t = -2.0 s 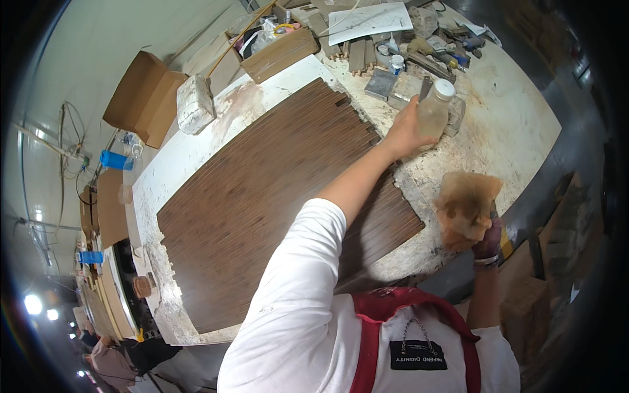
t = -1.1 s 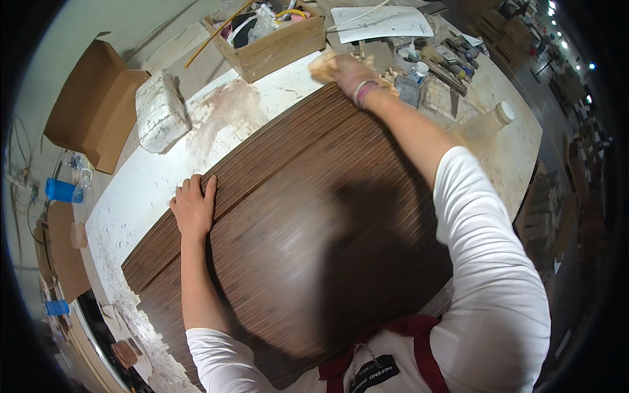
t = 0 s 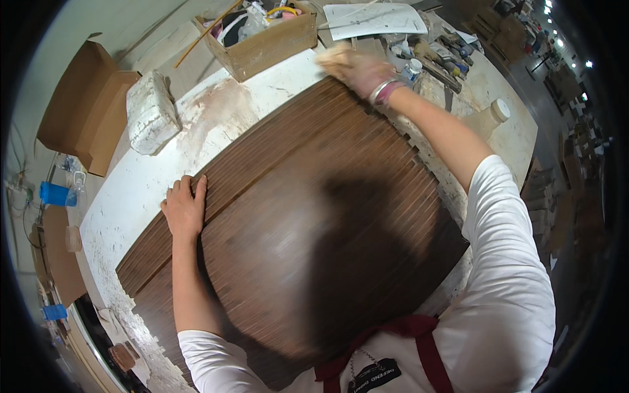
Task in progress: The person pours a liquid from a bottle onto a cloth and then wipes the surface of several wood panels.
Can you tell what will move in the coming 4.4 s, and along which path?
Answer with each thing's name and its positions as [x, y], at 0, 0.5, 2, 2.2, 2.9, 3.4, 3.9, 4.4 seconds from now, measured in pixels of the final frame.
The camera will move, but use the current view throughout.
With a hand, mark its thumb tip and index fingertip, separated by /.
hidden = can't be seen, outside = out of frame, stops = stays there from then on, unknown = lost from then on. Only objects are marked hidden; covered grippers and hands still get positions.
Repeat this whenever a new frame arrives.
stained orange cloth: [336, 60] [341, 78] [331, 84] [328, 54] [372, 65] [275, 117] [267, 104] [224, 142]
bunch of dark wood strips: [226, 175] [227, 177] [228, 178] [226, 173] [225, 173] [215, 182] [211, 190] [206, 196]
left hand: [201, 179]/[190, 183] [204, 178]/[192, 181] [200, 183]/[188, 183] [203, 182]/[191, 184] [203, 180]/[190, 182] [142, 246]/[138, 241] [142, 235]/[140, 235] [141, 239]/[138, 239]
right hand: [331, 75]/[330, 74] [349, 89]/[346, 84] [338, 92]/[324, 79] [338, 76]/[333, 64] [375, 68]/[380, 63] [272, 109]/[281, 109] [242, 124]/[261, 111] [217, 154]/[230, 141]

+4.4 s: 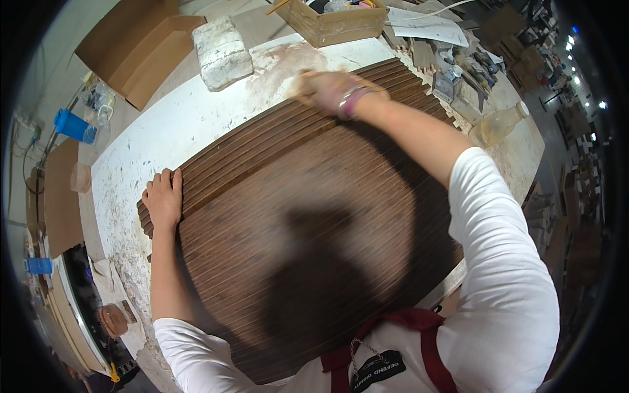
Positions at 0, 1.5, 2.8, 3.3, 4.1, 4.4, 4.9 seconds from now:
stained orange cloth: [310, 87] [339, 72] [326, 81] [274, 102] [363, 67] [310, 91] [359, 68]
right hand: [303, 94]/[311, 89] [333, 80]/[333, 78] [319, 80]/[317, 83] [276, 111]/[272, 104] [356, 71]/[357, 74] [312, 95]/[309, 92] [364, 73]/[358, 68]

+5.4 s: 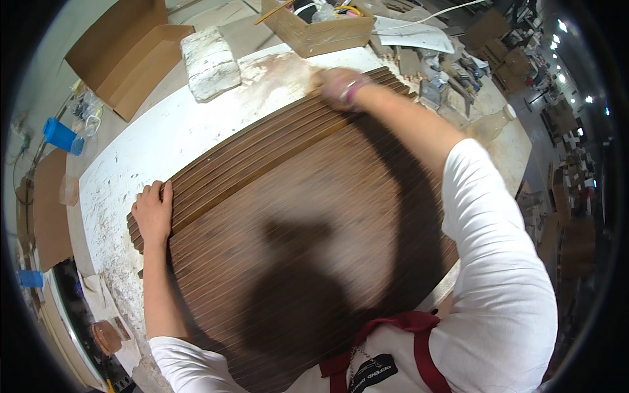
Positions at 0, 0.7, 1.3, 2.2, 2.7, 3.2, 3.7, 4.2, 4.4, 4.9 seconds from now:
stained orange cloth: [326, 84] [357, 80] [289, 113] [169, 193] [163, 203] [154, 213] [158, 217] [174, 184] [167, 192] [170, 174]
bunch of dark wood strips: [255, 146] [255, 146] [251, 151] [236, 150] [237, 153] [230, 154] [230, 154] [235, 148] [232, 154] [235, 154]
left hand: [166, 186]/[161, 187] [165, 188]/[160, 189] [165, 192]/[160, 192] [143, 208]/[145, 207] [126, 210]/[139, 199] [113, 225]/[124, 205] [162, 233]/[148, 217] [163, 194]/[160, 184] [163, 209]/[158, 195] [160, 202]/[152, 198]
right hand: [317, 90]/[317, 88] [333, 77]/[334, 77] [254, 120]/[255, 107] [157, 208]/[159, 199] [154, 218]/[149, 213] [133, 243]/[139, 235] [241, 160]/[234, 134] [236, 155]/[230, 132] [241, 160]/[232, 136] [237, 162]/[230, 138]

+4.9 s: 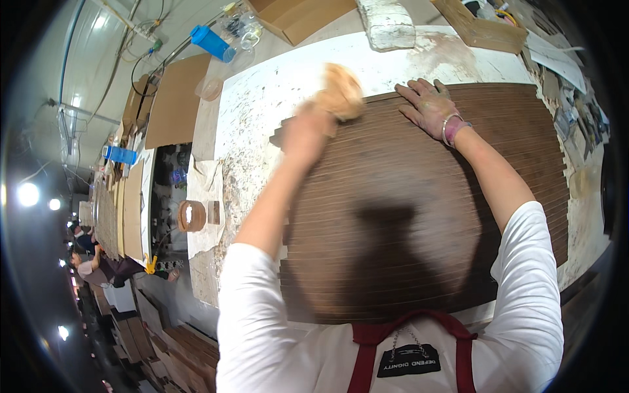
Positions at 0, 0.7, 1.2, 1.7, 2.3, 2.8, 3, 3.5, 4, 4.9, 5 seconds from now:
stained orange cloth: [336, 96] [300, 116] [297, 108] [286, 108] [321, 87] [326, 82] [302, 96] [257, 122] [316, 117] [254, 105] [315, 94]
left hand: [320, 115]/[309, 111] [285, 125]/[282, 118] [289, 114]/[282, 115] [279, 119]/[272, 121] [312, 94]/[309, 94] [321, 93]/[314, 93] [299, 108]/[284, 108] [263, 113]/[259, 123] [317, 128]/[313, 120] [240, 110]/[249, 105] [302, 102]/[309, 101]
right hand: [404, 108]/[401, 87] [396, 85]/[405, 92] [395, 84]/[406, 91] [392, 83]/[404, 90] [394, 83]/[406, 91] [393, 85]/[406, 91] [396, 83]/[409, 89] [388, 93]/[406, 92] [387, 96]/[407, 92] [391, 98]/[408, 95] [381, 92]/[385, 92]

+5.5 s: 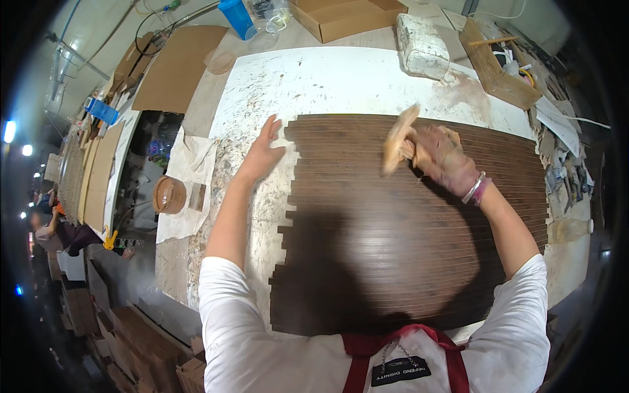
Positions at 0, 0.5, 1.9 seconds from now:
stained orange cloth: [407, 142] [415, 121] [343, 119]
left hand: [283, 147]/[276, 118] [309, 132]/[306, 113] [307, 131]/[307, 111]
right hand: [422, 165]/[415, 135] [426, 118]/[424, 89] [332, 108]/[337, 111]

